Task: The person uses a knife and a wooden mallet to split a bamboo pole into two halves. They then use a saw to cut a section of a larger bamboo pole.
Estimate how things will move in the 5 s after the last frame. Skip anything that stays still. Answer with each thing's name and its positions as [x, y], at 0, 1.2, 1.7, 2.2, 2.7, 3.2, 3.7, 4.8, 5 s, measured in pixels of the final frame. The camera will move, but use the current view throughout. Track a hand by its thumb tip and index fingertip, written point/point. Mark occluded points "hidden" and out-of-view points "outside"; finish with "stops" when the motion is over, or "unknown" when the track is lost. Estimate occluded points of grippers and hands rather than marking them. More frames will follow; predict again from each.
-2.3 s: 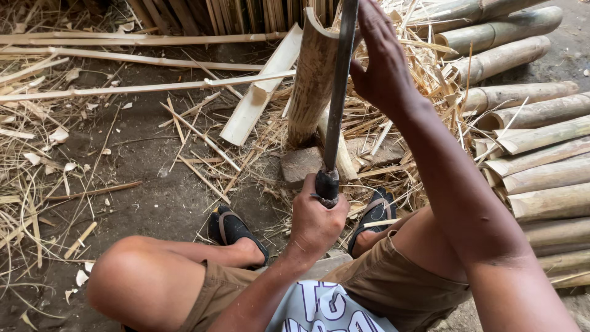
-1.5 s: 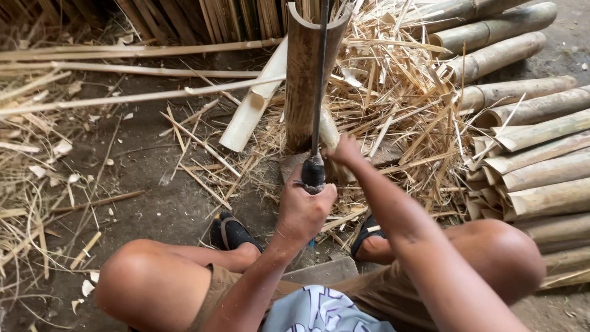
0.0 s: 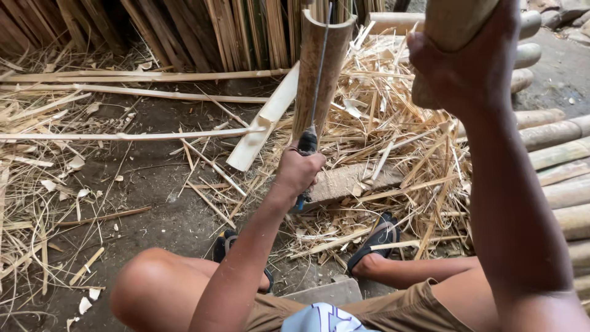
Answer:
long knife with black and blue handle: [315, 101] [282, 150] [290, 138] [283, 169] [293, 168] [256, 148] [259, 161] stops
wooden club mallet: [454, 37] [301, 116] [387, 79] [365, 104] [314, 147] [301, 153] [292, 148] stops
half-round bamboo piece: [320, 78] [320, 78] [320, 78] [320, 78] [320, 78] [320, 78] [320, 78] [432, 45] [467, 23]
split bamboo slat: hidden hidden hidden hidden [342, 99] [342, 99] [342, 99] [376, 98] [360, 117]
left hand: [321, 161]/[315, 160] [272, 173]/[264, 173] [274, 174]/[266, 175] [281, 184]/[274, 187] [271, 197]/[264, 199] [245, 184]/[243, 189] [277, 165]/[281, 164] [363, 153]/[354, 148] [341, 177]/[331, 174]
right hand: [392, 107]/[406, 73] [335, 183]/[343, 160] [334, 155]/[351, 134] [351, 153]/[367, 128] [333, 205]/[344, 190] [301, 195]/[307, 195] [345, 167]/[352, 168] [386, 134]/[400, 137] [420, 117]/[429, 123]

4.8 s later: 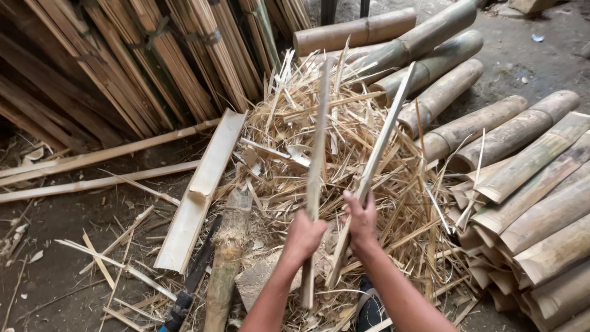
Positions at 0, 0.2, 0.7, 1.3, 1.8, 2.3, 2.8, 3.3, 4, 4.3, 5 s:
half-round bamboo piece: [373, 171] [434, 148] [375, 205] [418, 190] outside outside hidden hidden hidden hidden hidden
split bamboo slat: [316, 175] [303, 197] [339, 179] [386, 182] outside outside hidden hidden hidden hidden hidden
half-round bamboo piece: [200, 192] [200, 192] [200, 192] [200, 192] [200, 192] [200, 192] [200, 192] [263, 178] [274, 176] [284, 135] [260, 199]
left hand: [324, 224]/[311, 216] [306, 261]/[294, 254] [343, 217]/[331, 217] [384, 278]/[359, 243] outside/[494, 313] outside [413, 271]/[419, 269] [246, 234]/[244, 232] [239, 259]/[247, 272] [248, 229]/[255, 237] [227, 281]/[222, 269]
right hand: [345, 194]/[362, 184] [379, 161]/[391, 158] [348, 219]/[347, 205] [364, 241]/[373, 226] [500, 323]/[518, 328] outside outside/[444, 308] [286, 303]/[281, 282] [255, 128]/[289, 69] [271, 108]/[340, 11] [222, 192]/[208, 171]

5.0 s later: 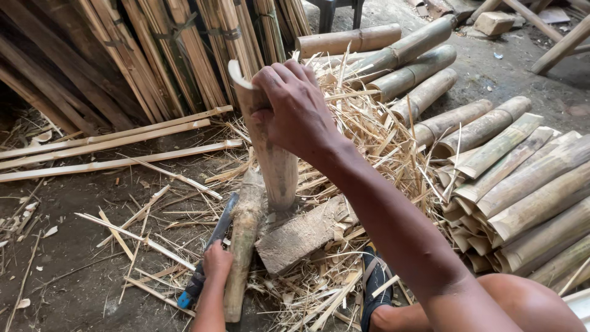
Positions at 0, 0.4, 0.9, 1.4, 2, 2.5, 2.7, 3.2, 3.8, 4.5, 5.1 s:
long knife with black and blue handle: [218, 236] [218, 236] [218, 236] [218, 236] [224, 234] [205, 256] [202, 241] [217, 201] [317, 274] [359, 267] [369, 265]
half-round bamboo piece: [272, 148] [262, 144] [279, 143] [310, 130] [300, 129] [295, 150] [298, 157] [303, 162] [313, 176] [295, 166] [299, 161]
left hand: [225, 249]/[220, 240] [236, 242]/[234, 242] [208, 260]/[199, 257] [198, 255]/[202, 258] [225, 268]/[206, 257] [234, 236]/[231, 238] [250, 223]/[240, 215] [275, 215]/[255, 208] [317, 285]/[295, 256] [350, 299]/[319, 264] [346, 295]/[312, 260]
right hand: [260, 112]/[258, 85] [274, 122]/[283, 108] [314, 114]/[343, 115] [314, 100]/[336, 101] [311, 96]/[336, 98] [324, 104]/[343, 92] [323, 105]/[337, 85] [324, 115]/[329, 78] [319, 129]/[333, 82] [320, 113]/[331, 75] [318, 112]/[332, 73]

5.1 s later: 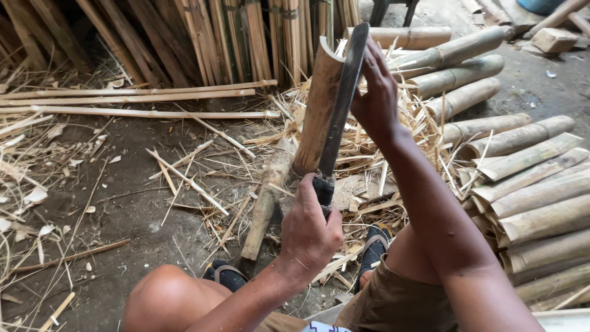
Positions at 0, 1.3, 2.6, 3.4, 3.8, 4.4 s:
long knife with black and blue handle: [338, 120] [290, 102] [339, 122] [336, 124] [324, 118] [302, 129]
half-round bamboo piece: [319, 109] [290, 87] [314, 112] [317, 110] [311, 104] [311, 104]
left hand: [334, 204]/[313, 174] [304, 175]/[288, 161] [337, 204]/[318, 178] [334, 205]/[317, 179] [326, 199]/[312, 180] [309, 186]/[294, 165]
right hand: [341, 75]/[355, 41] [325, 74]/[319, 47] [346, 69]/[350, 46] [344, 71]/[350, 43] [369, 72]/[381, 58] [262, 229]/[276, 214]

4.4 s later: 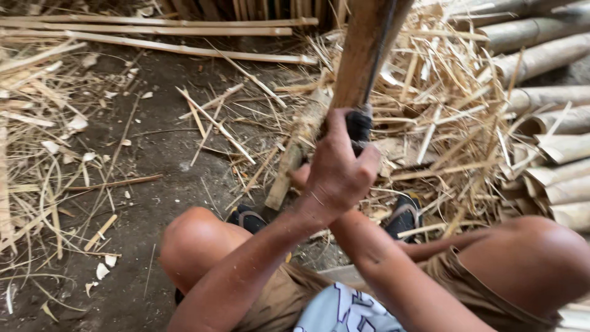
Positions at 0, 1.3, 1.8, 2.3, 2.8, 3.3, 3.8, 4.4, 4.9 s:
long knife with black and blue handle: [373, 74] [390, 38] [397, 45] [382, 51] [340, 117] [332, 103] [300, 132] [260, 151] [251, 178]
wooden club mallet: [298, 149] [438, 195] outside outside [379, 67] [489, 21] [371, 137] [277, 146] [277, 146]
split bamboo slat: hidden hidden hidden hidden hidden hidden [351, 59] [351, 59] [323, 53]
left hand: [373, 145]/[357, 118] [377, 132]/[363, 111] [383, 129]/[367, 111] [367, 119]/[354, 117] [324, 159]/[319, 154] [320, 153]/[309, 155] [296, 169]/[289, 173] [264, 165]/[259, 160] [312, 104]/[299, 99]
right hand: [293, 183]/[309, 170] [440, 228]/[435, 217] [527, 101]/[578, 22] [496, 49]/outside [409, 148]/[425, 106] [411, 106]/[420, 76] [371, 169]/[391, 146] [305, 174]/[303, 171] [347, 139]/[344, 146]

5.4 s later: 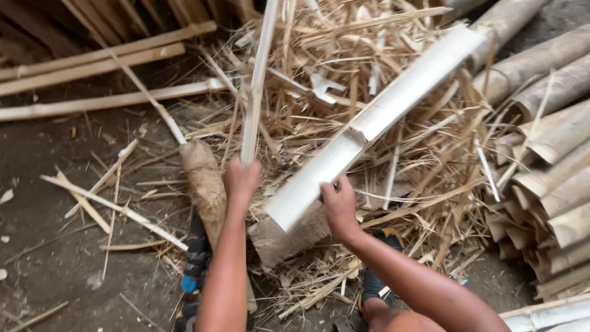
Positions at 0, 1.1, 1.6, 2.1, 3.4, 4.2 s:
half-round bamboo piece: [373, 124] outside outside outside outside hidden
split bamboo slat: [256, 83] outside outside outside outside hidden
thick round bamboo pole: [535, 63] [535, 63] [535, 63] [464, 88] [483, 141] [317, 238]
left hand: [254, 163]/[249, 164] outside/[493, 318] [479, 191]/[478, 184] [464, 146]/[477, 126] [408, 173]/[388, 158] outside
right hand: [322, 185]/[321, 182] outside [497, 185]/[497, 177] [455, 101]/[470, 80] [415, 222]/[441, 198] [377, 161]/[329, 154]

